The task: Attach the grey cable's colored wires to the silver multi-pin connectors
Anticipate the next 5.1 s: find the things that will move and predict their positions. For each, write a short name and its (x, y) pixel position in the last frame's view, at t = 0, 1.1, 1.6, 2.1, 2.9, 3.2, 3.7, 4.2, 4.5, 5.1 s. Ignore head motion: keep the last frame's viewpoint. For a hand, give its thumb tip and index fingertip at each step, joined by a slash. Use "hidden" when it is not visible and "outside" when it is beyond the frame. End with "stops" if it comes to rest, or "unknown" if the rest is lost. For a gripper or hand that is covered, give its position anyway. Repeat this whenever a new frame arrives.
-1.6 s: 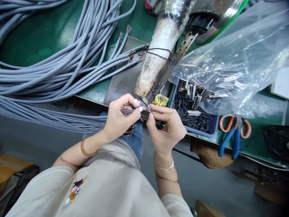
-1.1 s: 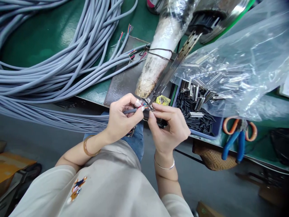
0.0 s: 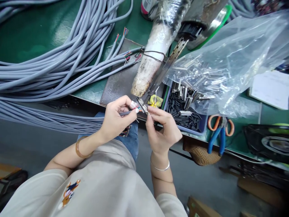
grey cable with colored wires: (125, 113) (124, 114) (126, 111) (127, 109) (126, 114) (126, 123) (124, 124) (122, 119) (122, 116) (125, 111)
silver multi-pin connector: (143, 106) (143, 107) (144, 105) (145, 103) (145, 110) (148, 125) (146, 119) (140, 114) (142, 111) (144, 106)
thin solder wire: hidden hidden hidden hidden (156, 91) (156, 99) (159, 103) (160, 102) (157, 99) (158, 95)
left hand: (139, 111)/(134, 112) (141, 112)/(135, 109) (139, 108)/(134, 110) (140, 107)/(135, 109) (141, 113)/(134, 112) (147, 127)/(137, 119) (134, 125)/(137, 127) (143, 123)/(133, 119) (140, 116)/(133, 115) (139, 110)/(135, 111)
right hand: (147, 116)/(148, 117) (147, 114)/(149, 116) (145, 113)/(147, 115) (145, 111)/(147, 114) (148, 124)/(152, 129) (142, 126)/(145, 131) (149, 120)/(151, 123) (157, 123)/(160, 122) (143, 120)/(144, 122) (146, 115)/(148, 118)

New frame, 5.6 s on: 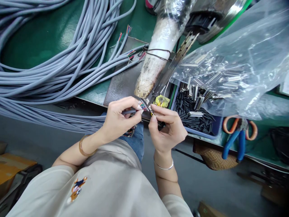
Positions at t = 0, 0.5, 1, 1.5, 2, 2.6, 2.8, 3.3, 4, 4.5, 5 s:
grey cable with colored wires: (129, 112) (129, 112) (129, 114) (129, 111) (130, 117) (133, 138) (135, 151) (127, 121) (129, 123) (129, 129) (127, 120)
silver multi-pin connector: (147, 107) (146, 107) (146, 107) (148, 105) (151, 112) (155, 135) (154, 161) (147, 115) (149, 116) (153, 117) (145, 113)
small black sleeve: hidden hidden hidden hidden hidden hidden hidden (159, 127) (152, 125) (150, 134) hidden
thin solder wire: (164, 93) (163, 93) (163, 94) (165, 86) (183, 105) (190, 95) (189, 89) (176, 104) (173, 101) (173, 98) (177, 106)
left hand: (142, 112)/(139, 114) (141, 113)/(138, 115) (141, 113)/(137, 114) (142, 109)/(138, 111) (146, 116)/(142, 117) (144, 142)/(150, 142) (147, 159)/(149, 162) (142, 124)/(139, 119) (143, 126)/(142, 122) (146, 132)/(147, 132) (143, 124)/(134, 122)
right hand: (150, 116)/(152, 119) (148, 117)/(150, 120) (148, 117)/(150, 120) (148, 114)/(150, 116) (170, 130)/(167, 127) (197, 118)/(189, 117) (181, 106)/(182, 109) (164, 125)/(161, 125) (158, 122)/(153, 124) (156, 122)/(158, 116) (144, 122)/(149, 116)

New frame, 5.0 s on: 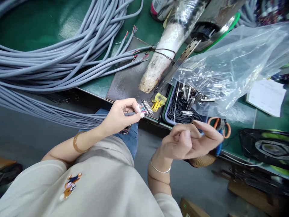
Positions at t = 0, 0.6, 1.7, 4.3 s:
grey cable with colored wires: (130, 113) (131, 106) (132, 105) hidden
silver multi-pin connector: (147, 107) (147, 100) (149, 99) hidden
thin solder wire: (176, 102) (164, 91) hidden hidden
left hand: (144, 117)/(136, 115) (145, 108)/(138, 106) (146, 107)/(139, 104) (104, 76)/(110, 67)
right hand: (145, 116)/(149, 111) (152, 109)/(155, 112) (151, 107)/(152, 108) (160, 88)/(164, 89)

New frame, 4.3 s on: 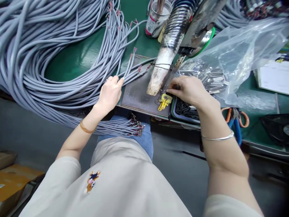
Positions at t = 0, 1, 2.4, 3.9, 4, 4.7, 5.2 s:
grey cable with colored wires: (118, 83) (142, 133) (146, 114) (146, 116) (146, 116) (147, 120) (146, 117)
silver multi-pin connector: hidden (200, 92) (172, 107) (168, 111) (170, 108) (159, 111) (167, 109)
thin solder wire: hidden hidden hidden (180, 94) (179, 92) (173, 93) (172, 92)
left hand: (119, 89)/(122, 81) (151, 138)/(153, 138) (161, 117)/(153, 114) (159, 120)/(155, 117) (159, 120)/(156, 117) (159, 124)/(155, 122) (159, 121)/(154, 120)
right hand: (165, 90)/(169, 91) (200, 97)/(210, 97) (177, 113)/(176, 113) (175, 113)/(175, 115) (173, 113)/(173, 114) (161, 117)/(162, 117) (166, 116)/(166, 115)

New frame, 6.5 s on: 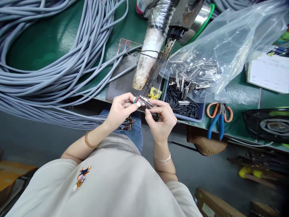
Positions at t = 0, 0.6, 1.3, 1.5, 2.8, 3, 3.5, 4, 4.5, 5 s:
grey cable with colored wires: (128, 105) (129, 101) (129, 101) (129, 101) (130, 104) (130, 104) (131, 108) (132, 113) (129, 109) (130, 111)
silver multi-pin connector: (146, 102) (148, 100) (148, 99) (148, 98) (147, 100) (146, 100) (147, 103) (145, 112) (141, 111) (141, 114)
left hand: (144, 105)/(136, 105) (144, 101)/(137, 104) (142, 102)/(137, 104) (141, 102)/(138, 103) (140, 103)/(137, 104) (141, 104)/(137, 105) (141, 108)/(137, 107) (138, 117)/(142, 112) (141, 111)/(137, 107) (146, 116)/(136, 113)
right hand: (146, 109)/(147, 113) (146, 106)/(146, 110) (146, 106)/(147, 110) (146, 104)/(146, 108) (148, 106)/(148, 108) (148, 107)/(148, 110) (149, 110)/(148, 112) (154, 110)/(154, 105) (136, 119)/(134, 120) (145, 112)/(141, 106)

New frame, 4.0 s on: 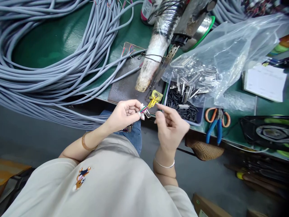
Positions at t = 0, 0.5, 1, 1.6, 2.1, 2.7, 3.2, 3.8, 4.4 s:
grey cable with colored wires: (134, 113) (131, 109) (133, 112) (128, 111) (131, 112) (129, 108) (133, 106) (133, 103) (133, 107)
silver multi-pin connector: (147, 113) (143, 112) (143, 115) (142, 111) (142, 114) (145, 108) (149, 102) stops
thin solder wire: (165, 89) hidden hidden (170, 96) (165, 93) (162, 88) (164, 85) stops
left hand: (140, 118)/(144, 113) (143, 112)/(139, 108) (148, 117)/(139, 114) (142, 110)/(136, 111) (146, 115)/(136, 113) (145, 109)/(136, 109) (146, 104)/(138, 106) stops
right hand: (156, 111)/(156, 107) (138, 119)/(136, 121) (146, 113)/(143, 107) (163, 113)/(163, 111) (154, 112)/(153, 115) (148, 115)/(150, 116) (149, 110)/(150, 112) stops

